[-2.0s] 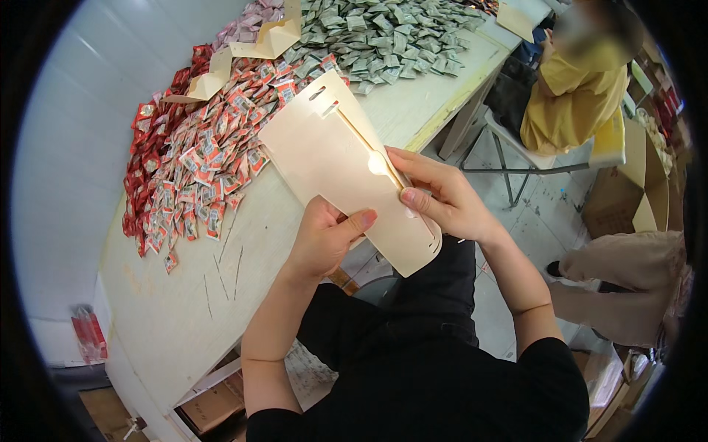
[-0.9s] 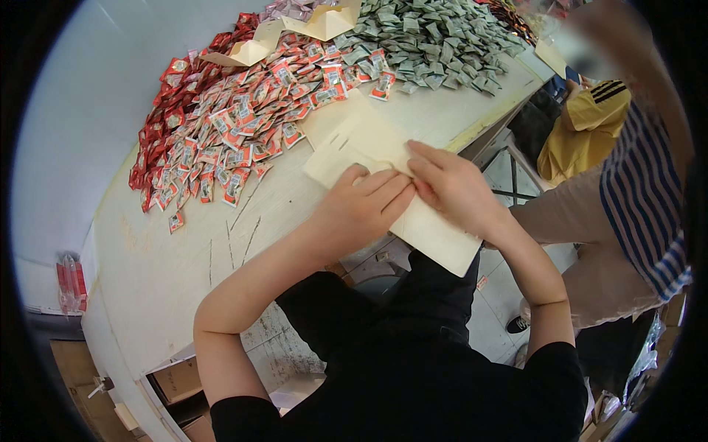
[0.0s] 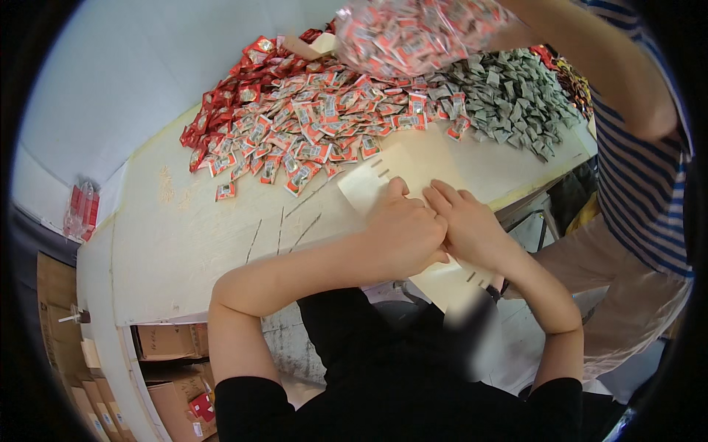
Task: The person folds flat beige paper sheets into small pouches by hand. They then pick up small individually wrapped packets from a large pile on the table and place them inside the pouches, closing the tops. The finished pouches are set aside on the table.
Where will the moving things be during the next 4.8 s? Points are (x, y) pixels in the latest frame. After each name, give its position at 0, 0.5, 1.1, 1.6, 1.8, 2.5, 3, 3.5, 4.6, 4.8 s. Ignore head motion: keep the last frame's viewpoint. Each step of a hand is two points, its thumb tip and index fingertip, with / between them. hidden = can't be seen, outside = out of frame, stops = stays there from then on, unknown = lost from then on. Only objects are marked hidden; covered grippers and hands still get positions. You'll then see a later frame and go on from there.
beige paper pouch: (418, 230) (394, 181) (409, 166) (407, 152) (410, 157) (404, 175) (405, 179) (394, 178) (383, 191) (382, 183)
left hand: (435, 262)/(423, 239) (398, 258)/(417, 212) (399, 218)/(400, 211) (384, 187)/(380, 183) (405, 201)/(413, 169) (411, 211)/(367, 125) (407, 210)/(374, 144) (394, 220)/(365, 129) (380, 250)/(389, 193) (369, 241)/(368, 213)
right hand: (442, 231)/(431, 197) (423, 178)/(432, 137) (405, 136)/(433, 100) (433, 137)/(444, 108) (442, 148)/(452, 116) (390, 213)/(385, 207) (399, 173)/(380, 157) (443, 219)/(442, 210) (400, 248)/(398, 235) (408, 234)/(408, 228)

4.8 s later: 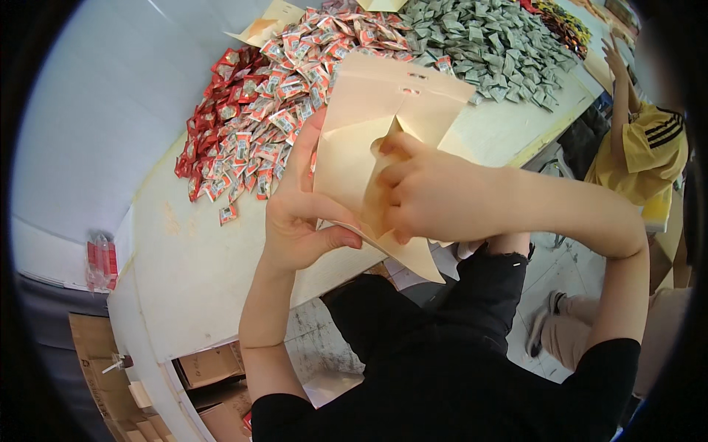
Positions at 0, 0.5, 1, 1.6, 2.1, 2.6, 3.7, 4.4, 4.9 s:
beige paper pouch: (382, 171) (388, 174) (385, 185) (420, 210) (431, 253) (332, 204) (220, 109) stops
small beige paper scraps: (177, 225) (177, 225) (177, 225) (177, 225) (177, 225) (177, 225) (177, 225) (177, 225) (200, 264)
left hand: (367, 251)/(360, 222) (396, 238)/(382, 224) (329, 203)/(331, 192) (374, 202)/(372, 194) (377, 264)/(384, 262) (243, 219)/(246, 217) (200, 216)/(200, 200) (195, 306)/(169, 291) (159, 298)/(148, 302)
right hand: (414, 228)/(413, 221) (444, 176)/(455, 112) (450, 168)/(416, 118) (449, 193)/(444, 174) (454, 249)/(449, 242) (448, 246)/(449, 188) (457, 242)/(464, 193) (329, 261)/(316, 202) (240, 231)/(229, 194)

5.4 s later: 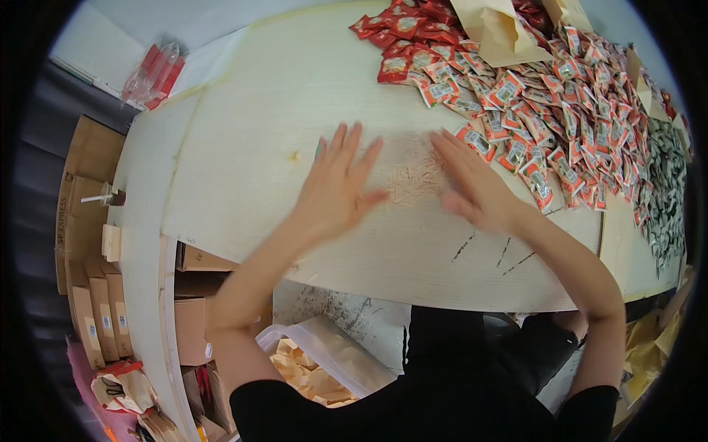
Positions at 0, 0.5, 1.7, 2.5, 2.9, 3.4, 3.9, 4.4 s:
beige paper pouch: (619, 249) (619, 249) (619, 249) (607, 254) (611, 283) (629, 248) (628, 254) (609, 266)
small beige paper scraps: (412, 181) (357, 141) hidden (289, 135) stops
left hand: (383, 199)/(376, 142) (317, 188)/(276, 131) (303, 113)/(307, 98) (244, 114)/(237, 99) (572, 309)/(562, 314) (635, 307)/(635, 293) (637, 317)/(635, 310) (631, 326)/(633, 315)
right hand: (434, 209)/(437, 144) (355, 167)/(378, 110) (618, 296)/(629, 264) (596, 316)/(597, 305) (605, 343)/(609, 332) (623, 337)/(625, 323) (629, 329)/(633, 312) (622, 326)/(630, 310)

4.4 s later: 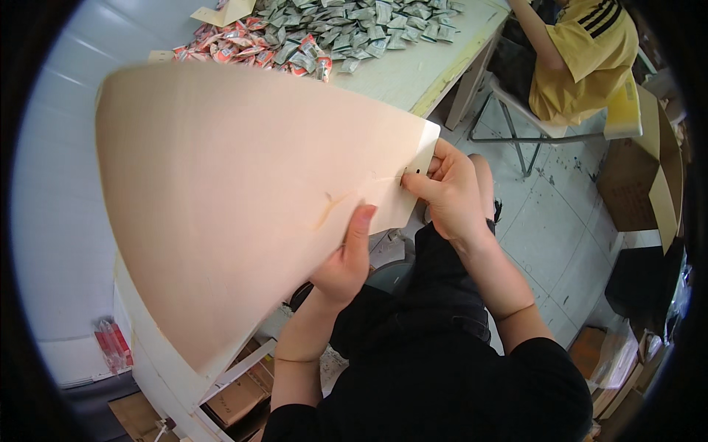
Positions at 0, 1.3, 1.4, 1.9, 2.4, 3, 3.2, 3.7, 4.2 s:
beige paper pouch: (271, 204) (358, 233) (353, 236) (274, 141) (279, 141) (281, 134) (278, 138) (245, 136) (304, 190)
left hand: (356, 198)/(342, 188) (319, 279)/(340, 232) (307, 260)/(333, 218) (329, 191)/(333, 179) (338, 191)/(343, 184) (338, 181)/(344, 177) (348, 185)/(352, 180) (304, 176)/(301, 162) (353, 235)/(333, 181)
right hand: (401, 180)/(399, 150) (410, 165)/(400, 131) (423, 144)/(413, 127) (412, 171)/(408, 160) (411, 160)/(405, 139) (401, 153)/(397, 121) (399, 146)/(396, 115) (417, 173)/(423, 164) (349, 208)/(335, 137)

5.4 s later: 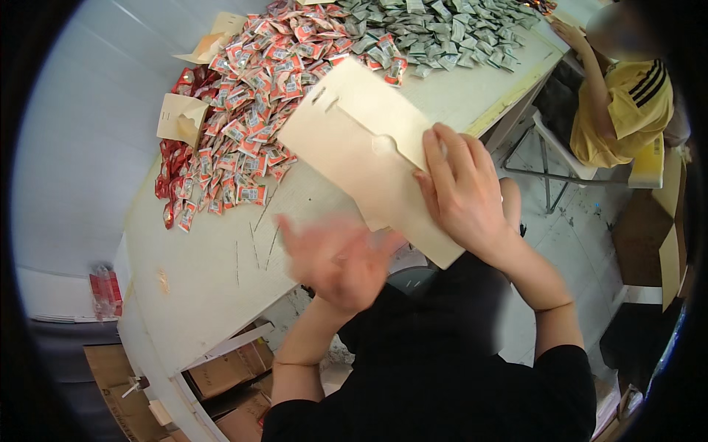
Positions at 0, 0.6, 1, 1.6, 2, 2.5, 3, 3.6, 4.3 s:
beige paper pouch: (382, 160) (379, 200) (372, 203) (348, 198) (364, 152) (367, 134) (363, 138) (360, 123) (360, 127)
left hand: (397, 229)/(377, 207) (392, 251)/(403, 202) (390, 248)/(415, 219) (395, 249)/(386, 213) (373, 202)/(370, 186) (348, 174)/(344, 163) (358, 193)/(361, 176) (380, 204)/(378, 165) (340, 183)/(335, 158)
right hand: (420, 180)/(429, 143) (418, 193)/(410, 169) (414, 200)/(390, 172) (393, 194)/(391, 155) (388, 144)/(389, 73) (400, 130)/(397, 68) (374, 110)/(371, 37) (371, 83)/(384, 35) (391, 98)/(401, 44)

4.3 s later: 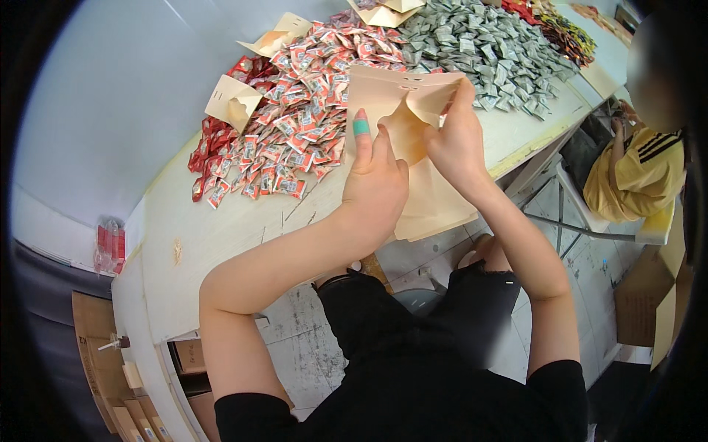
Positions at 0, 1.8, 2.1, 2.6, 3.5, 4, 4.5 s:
beige paper pouch: (407, 144) (380, 208) (355, 202) (365, 212) (371, 221) (383, 262) (369, 237)
left hand: (380, 190)/(380, 167) (373, 248)/(350, 211) (312, 202)/(295, 167) (347, 236)/(330, 226) (329, 283)/(330, 246) (352, 211)/(338, 174) (339, 204)/(342, 184)
right hand: (436, 124)/(453, 80) (439, 242)/(405, 135) (398, 250)/(399, 154) (389, 219)/(384, 199) (401, 230)/(395, 216) (389, 224)/(376, 147) (377, 164)/(359, 130)

